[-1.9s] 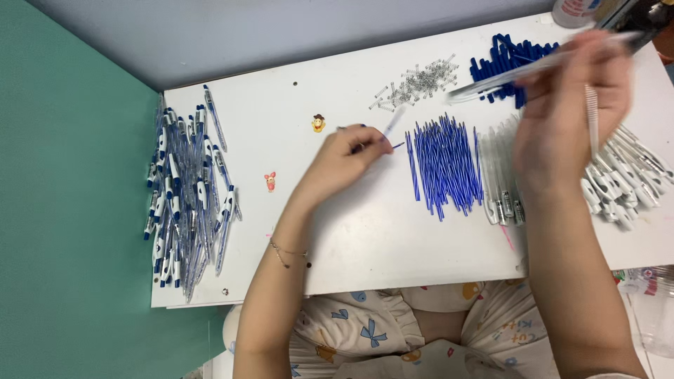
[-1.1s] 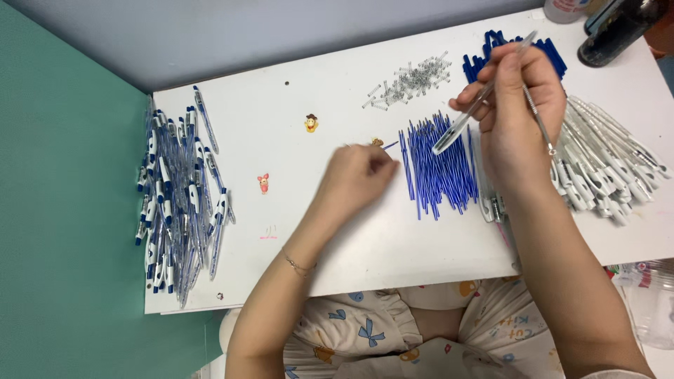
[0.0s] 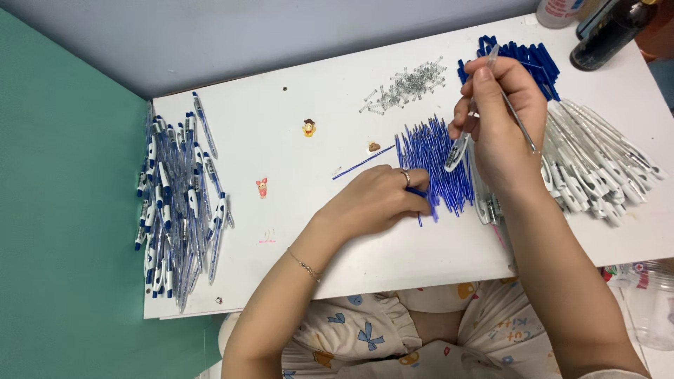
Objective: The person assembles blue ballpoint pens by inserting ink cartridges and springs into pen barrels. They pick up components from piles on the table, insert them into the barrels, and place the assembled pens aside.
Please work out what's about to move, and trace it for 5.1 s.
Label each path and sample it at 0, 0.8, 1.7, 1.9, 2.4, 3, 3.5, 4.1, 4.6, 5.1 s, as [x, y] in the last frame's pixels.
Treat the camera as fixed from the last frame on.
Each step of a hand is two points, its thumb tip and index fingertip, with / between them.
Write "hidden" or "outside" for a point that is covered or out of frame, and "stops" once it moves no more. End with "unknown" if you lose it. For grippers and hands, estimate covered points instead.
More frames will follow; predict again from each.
thin metal rod tool: [518, 121] hidden [476, 240] [492, 244] [603, 156] [509, 221] [468, 209] [467, 211] [470, 216] [471, 215]
clear pen barrel with white clip: [471, 114] [595, 131] hidden hidden hidden hidden hidden hidden hidden hidden
blue ink refill: [417, 208] [446, 215] [441, 189] [439, 183] [551, 109] [492, 179] [440, 167] [437, 168] [442, 166] hidden
dark blue pen plunger: [417, 193] [441, 201] [434, 194] [413, 170] [403, 158] [393, 146] [400, 155] [407, 165] [387, 77] [444, 65]
left hand: [421, 209]/[427, 212] [434, 204]/[448, 211] [453, 196]/[445, 198] [428, 167]/[430, 168] [411, 164]/[445, 163] [396, 162]/[407, 159] [405, 179]/[415, 173] [406, 178]/[417, 178] [380, 96]/[391, 93] [471, 67]/[476, 75]
right hand: [479, 71]/[468, 73] [585, 115]/[606, 115] [443, 206]/[441, 182] [458, 204]/[456, 196] [583, 125]/[573, 124] [500, 180]/[497, 182] [450, 187]/[458, 186] [451, 186]/[453, 183] [456, 188]/[456, 186] [464, 187]/[462, 178]

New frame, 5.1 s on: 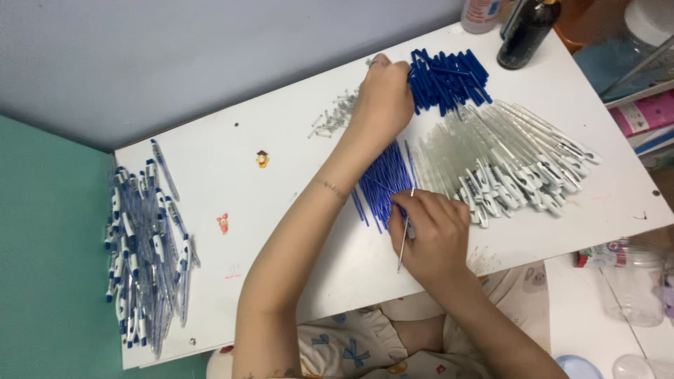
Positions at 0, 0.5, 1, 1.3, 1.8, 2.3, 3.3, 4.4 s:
blue ink refill: [297, 195] [297, 195] [304, 191] [335, 204] hidden hidden hidden hidden
dark blue pen plunger: [358, 94] [413, 75] [387, 92] [387, 92] [387, 92] hidden hidden hidden
left hand: [395, 87]/[401, 94] [424, 66]/[402, 92] [304, 228]/[295, 204] [360, 213]/[343, 203] [353, 213]/[349, 192] [212, 233]/[192, 230] [183, 228]/[165, 234] [228, 257]/[192, 269]
right hand: [396, 205]/[392, 197] [392, 208]/[387, 202] [390, 212]/[384, 207] [391, 210]/[385, 204] [388, 211]/[385, 204] [386, 211]/[380, 203] [380, 215]/[378, 210] [381, 212]/[379, 210]

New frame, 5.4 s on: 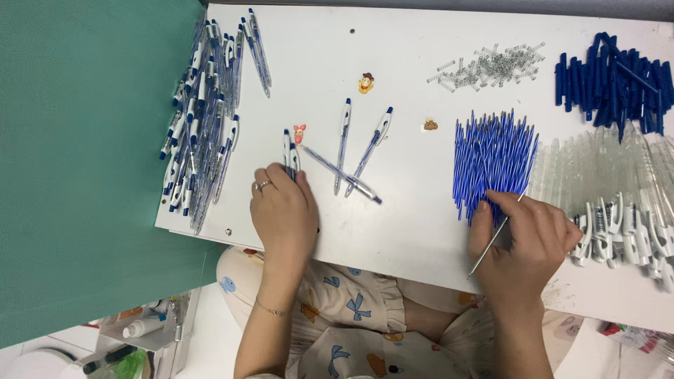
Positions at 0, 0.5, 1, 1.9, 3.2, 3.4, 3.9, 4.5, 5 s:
thin metal rod tool: [495, 236] [493, 237] [501, 246] [655, 136] [610, 163] [632, 134] [665, 87] outside outside
clear pen with white clip: [342, 175] [348, 178] [364, 189] [495, 126] [487, 131] [490, 131] [488, 152] [469, 138] [452, 167]
clear pen with white clip: [288, 163] [312, 154] [318, 161] stops
clear pen with white clip: [296, 172] [319, 159] [328, 167] stops
dark blue pen plunger: [377, 200] [369, 215] [389, 216] [523, 61] [512, 71] [526, 68] [552, 121] [661, 63] hidden
left hand: [298, 173]/[283, 171] [322, 159]/[309, 155] [341, 190]/[367, 179] [493, 126]/[536, 102] [485, 137]/[519, 131] [489, 135]/[527, 118] [501, 151]/[527, 142] [495, 139]/[532, 119] [484, 131]/[506, 122]
right hand: [488, 201]/[486, 195] [485, 202]/[485, 197] [509, 209]/[514, 187] [580, 122]/[566, 123] [526, 126]/[525, 130] [587, 118]/[573, 123] [590, 98]/[550, 112] [667, 51]/outside outside

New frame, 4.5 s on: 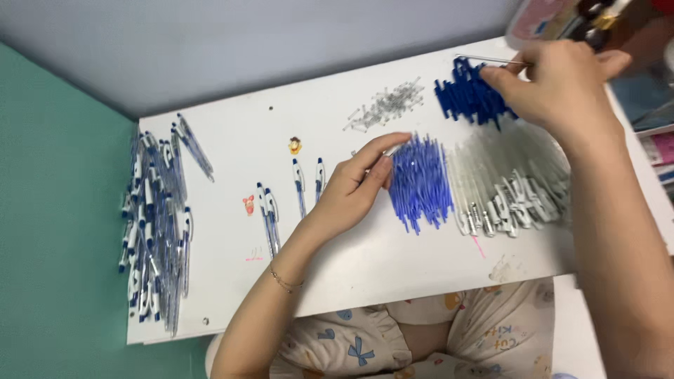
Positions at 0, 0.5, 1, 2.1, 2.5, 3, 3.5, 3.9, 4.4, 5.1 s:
thin metal rod tool: [495, 60] [509, 61] [492, 53] hidden hidden hidden hidden [441, 187] hidden hidden
clear pen with white clip: [374, 165] [371, 193] [382, 188] [487, 64] [433, 94] [511, 92] [500, 138] hidden hidden hidden
blue ink refill: hidden hidden hidden [397, 144] [397, 134] [370, 162] hidden hidden hidden hidden
small metal spring: hidden hidden hidden [413, 120] [411, 106] [414, 136] [417, 163] [419, 183] [433, 204] [370, 115]
left hand: [387, 161]/[407, 139] [377, 158]/[391, 146] [378, 159]/[382, 148] [382, 165]/[403, 149] [382, 159]/[392, 147] [375, 183]/[380, 177] [408, 191]/[398, 193] [417, 194]/[422, 201] [427, 206]/[438, 212] [360, 114]/[353, 118]
right hand: [481, 67]/[511, 92] [503, 65]/[539, 58] [503, 56]/[523, 83] [557, 9]/[530, 13] [405, 116]/[405, 105] [482, 105]/[497, 124] [485, 151]/[481, 159] [425, 190]/[423, 194] [428, 212]/[435, 206] [589, 131]/[594, 161]

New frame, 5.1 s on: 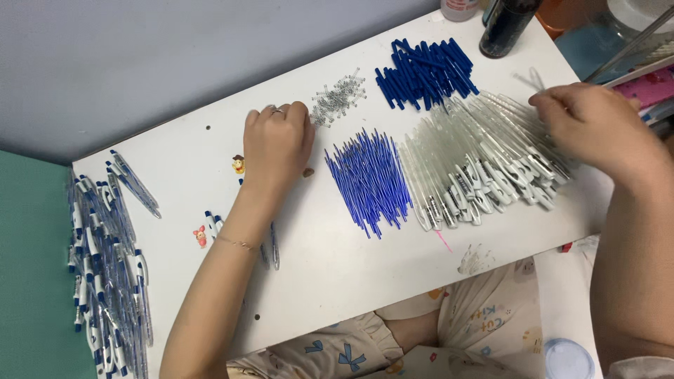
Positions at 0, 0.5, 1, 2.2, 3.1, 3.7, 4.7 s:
thin metal rod tool: hidden hidden hidden [365, 170] [380, 167] [391, 150] [413, 61]
clear pen with white clip: [274, 237] [274, 237] [274, 237] [299, 179] [306, 196] [310, 196] [304, 194]
dark blue pen plunger: [266, 177] [266, 177] [266, 177] [299, 125] [347, 149] [360, 151] [403, 65]
left hand: [302, 120]/[296, 126] [292, 121]/[296, 128] [255, 200]/[239, 216] [307, 195]/[314, 167] [311, 202]/[321, 181] [316, 203]/[322, 177] [305, 203]/[315, 186]
right hand: [541, 98]/[553, 129] [518, 110]/[524, 133] [587, 60]/[554, 56] [329, 174]/[331, 171] [337, 153]/[333, 149] [352, 132]/[363, 149] [395, 63]/[415, 58]

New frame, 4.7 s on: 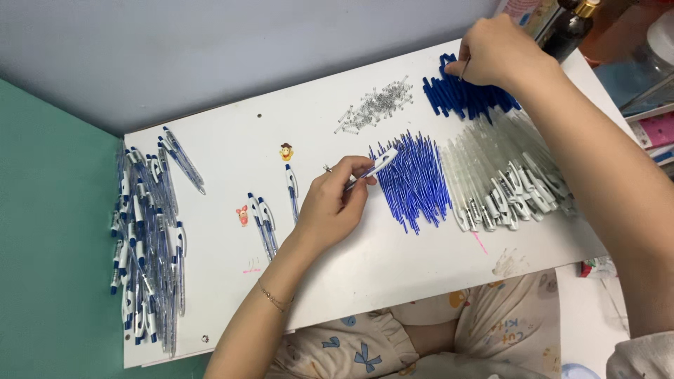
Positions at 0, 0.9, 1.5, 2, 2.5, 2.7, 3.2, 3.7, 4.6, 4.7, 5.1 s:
thin metal rod tool: [464, 69] [429, 218] [449, 237] [464, 251] [451, 236] [443, 232] [456, 237] [453, 245] [558, 265] [562, 266] [560, 256]
clear pen with white clip: [363, 174] [322, 181] [284, 180] [331, 194] [311, 171] [311, 168] [316, 149] [327, 127] [513, 170] [515, 175] hidden
blue ink refill: hidden [379, 193] [387, 201] [397, 205] [408, 191] [405, 186] [405, 186] hidden hidden hidden hidden
small metal spring: hidden hidden [356, 191] [369, 192] [335, 149] [336, 151] [337, 130] [351, 117] hidden hidden hidden
left hand: [360, 184]/[372, 169] [337, 176]/[342, 178] [295, 178]/[311, 177] [362, 187]/[365, 190] [329, 154]/[332, 154] [332, 158]/[334, 154] [329, 144]/[333, 145] [341, 136]/[345, 126] [502, 157]/[525, 145] [506, 156]/[528, 146] [467, 170]/[517, 153]
right hand: [447, 69]/[466, 67] [387, 199]/[379, 197] [416, 214]/[409, 207] [430, 227]/[426, 217] [430, 211]/[436, 223] [422, 209]/[430, 218] [434, 215]/[439, 215] [438, 225]/[436, 221] [539, 239]/[550, 230] [545, 237]/[553, 233] [537, 230]/[543, 230]

